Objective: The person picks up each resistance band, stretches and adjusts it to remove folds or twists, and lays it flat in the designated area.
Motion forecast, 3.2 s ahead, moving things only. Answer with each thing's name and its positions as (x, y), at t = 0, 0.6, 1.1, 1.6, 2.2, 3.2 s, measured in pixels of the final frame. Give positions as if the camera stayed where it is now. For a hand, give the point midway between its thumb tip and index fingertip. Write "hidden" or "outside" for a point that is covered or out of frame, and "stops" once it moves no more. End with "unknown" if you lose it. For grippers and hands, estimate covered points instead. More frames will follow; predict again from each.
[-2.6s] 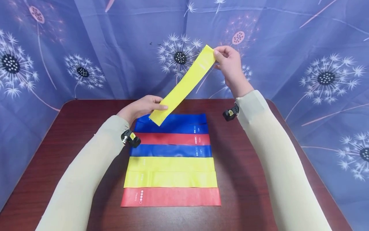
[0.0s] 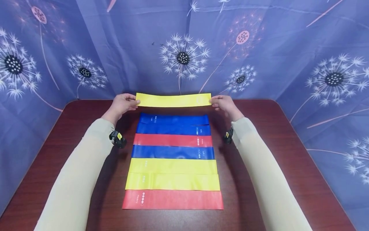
yellow resistance band: (174, 101) (175, 105) (175, 106) (175, 109) stops
left hand: (140, 101) (143, 102) (144, 103) (145, 105) (144, 108) (144, 111)
right hand: (211, 100) (211, 104) (210, 105) (209, 107) (209, 111) (209, 113)

